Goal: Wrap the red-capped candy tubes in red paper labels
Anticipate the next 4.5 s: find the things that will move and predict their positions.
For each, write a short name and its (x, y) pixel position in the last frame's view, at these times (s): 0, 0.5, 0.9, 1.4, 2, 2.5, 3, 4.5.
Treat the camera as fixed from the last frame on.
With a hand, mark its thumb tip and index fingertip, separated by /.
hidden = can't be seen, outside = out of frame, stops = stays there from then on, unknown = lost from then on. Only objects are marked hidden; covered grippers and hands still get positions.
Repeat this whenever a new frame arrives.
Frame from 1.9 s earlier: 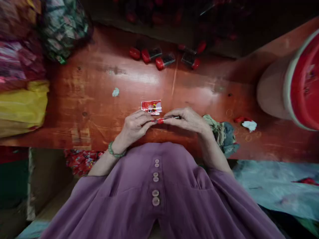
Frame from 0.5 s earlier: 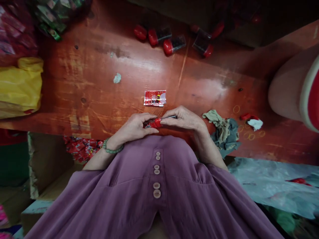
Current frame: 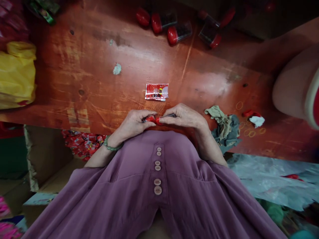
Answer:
red-capped candy tube: (164, 118) (169, 112) (178, 104) (172, 104) (175, 102) (169, 98) (166, 104) (170, 108)
red paper label: (150, 119) (148, 112) (152, 115) (152, 110) (151, 106) (149, 104) (150, 105) (156, 109)
left hand: (156, 123)/(158, 115) (155, 108)/(152, 94) (159, 107)/(153, 90) (157, 102)/(152, 86) (146, 116)/(142, 112) (154, 105)/(150, 108) (153, 105)/(152, 105) (166, 115)/(163, 118)
right hand: (159, 121)/(163, 124) (177, 118)/(167, 99) (183, 101)/(171, 100) (156, 109)/(158, 106) (157, 104)/(161, 105) (157, 106)/(157, 92) (163, 112)/(151, 102) (162, 114)/(160, 107)

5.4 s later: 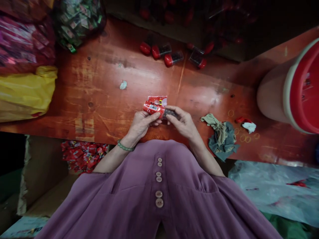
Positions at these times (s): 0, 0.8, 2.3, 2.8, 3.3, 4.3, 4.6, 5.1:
red-capped candy tube: (166, 114) (159, 109) hidden hidden hidden hidden hidden hidden
red paper label: (153, 110) (144, 101) hidden hidden hidden hidden hidden hidden
red-capped candy tube: (161, 50) (161, 50) (161, 50) (161, 50) (158, 52) (182, 104) (177, 111) (171, 115)
red paper label: hidden hidden hidden hidden hidden (160, 104) (161, 109) (162, 115)
left hand: (162, 113)/(160, 115) (151, 104)/(150, 106) unknown
right hand: (166, 116)/(163, 109) (162, 112)/(160, 106) (161, 110)/(157, 107) (162, 110)/(158, 108) (158, 58)/(157, 51) (183, 107)/(177, 102) (176, 114)/(168, 107) (170, 118)/(161, 112)

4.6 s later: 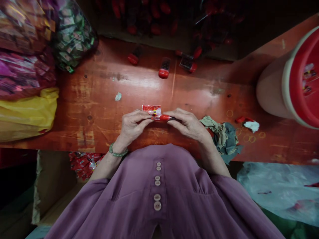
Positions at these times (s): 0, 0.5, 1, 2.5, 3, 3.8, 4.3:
red-capped candy tube: (168, 118) (164, 122) (165, 120) (162, 118) (155, 123) (127, 143) hidden
red paper label: (154, 118) (156, 123) (151, 117) (148, 113) (139, 112) (122, 139) hidden
left hand: (153, 119)/(154, 119) (155, 124)/(156, 122) (154, 121)/(153, 120) (156, 119)/(156, 120) (153, 118)/(154, 116) (136, 148)/(136, 141) (87, 161)/(82, 161)
right hand: (168, 122)/(160, 115) (163, 125)/(156, 120) (162, 121)/(156, 120) (160, 123)/(158, 119) (154, 128)/(152, 118) (140, 153)/(147, 144) (158, 116)/(153, 115)

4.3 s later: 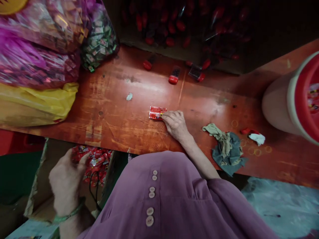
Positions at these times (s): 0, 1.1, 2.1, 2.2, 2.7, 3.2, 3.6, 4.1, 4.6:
red-capped candy tube: (196, 74) (197, 67) (175, 116) (174, 118) (170, 118) (172, 115) (169, 113) (167, 114) (166, 114)
red paper label: hidden (157, 108) (160, 118) (161, 120) (156, 123) (157, 118) (154, 113) (150, 115) (150, 116)
stack of red paper labels: (158, 113) (163, 112) (159, 106) stops
left hand: (91, 154)/(86, 153) (156, 114)/(163, 111) (157, 118)/(159, 118) (157, 120)/(159, 120) (164, 127)/(163, 129) (158, 118)/(161, 121) (157, 114)/(158, 115) (154, 115)/(152, 115) (158, 118)/(156, 118)
right hand: (164, 119)/(159, 117) (193, 80)/(187, 72) (176, 120)/(174, 117) (175, 121)/(171, 119) (169, 123)/(169, 119) (168, 119)/(168, 113) (167, 116)/(165, 109) (165, 116)/(164, 111) (163, 116)/(163, 111)

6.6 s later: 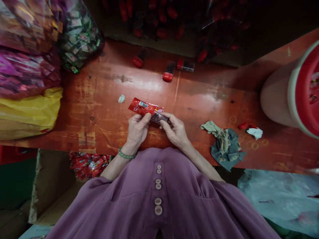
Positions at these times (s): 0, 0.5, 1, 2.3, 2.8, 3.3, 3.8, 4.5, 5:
red-capped candy tube: (157, 118) (153, 118) (154, 117) (149, 132) (148, 127) (140, 133) hidden hidden hidden
red paper label: (141, 107) (136, 106) (142, 110) (142, 124) (145, 122) (137, 129) hidden hidden hidden
stack of red paper labels: (157, 109) (157, 109) (157, 109) (157, 109) (157, 109) (157, 109) (151, 111) (158, 114) (156, 112)
left hand: (152, 114)/(150, 114) (147, 112)/(148, 111) (153, 120)/(154, 119) (150, 130)/(151, 128) (153, 127)/(155, 127) (144, 135)/(144, 133) unknown
right hand: (160, 122)/(158, 116) (155, 122)/(153, 116) (156, 124)/(156, 116) (151, 142)/(153, 130) (151, 135)/(150, 131) (148, 139)/(150, 140) (155, 119)/(152, 114) (163, 116)/(156, 113) (167, 75)/(161, 73)

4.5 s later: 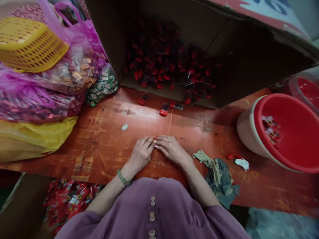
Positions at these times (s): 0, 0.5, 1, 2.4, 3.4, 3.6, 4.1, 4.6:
red-capped candy tube: (164, 110) (162, 112) (164, 124) (164, 152) (162, 149) (162, 150) (162, 150) (158, 143)
red paper label: hidden hidden (155, 140) (154, 151) (150, 150) (151, 149) (152, 149) (146, 137)
left hand: (150, 147)/(157, 143) (154, 144)/(156, 145) (151, 143)/(153, 145) (159, 152)/(160, 152) (158, 153)/(158, 149) (158, 151)/(157, 151) (161, 148)/(158, 148) (154, 142)/(154, 141)
right hand: (159, 144)/(154, 140) (163, 111)/(159, 110) (162, 127)/(160, 117) (164, 155)/(157, 148) (160, 151)/(154, 145) (160, 153)/(154, 145) (160, 154)/(154, 146) (155, 147)/(155, 137)

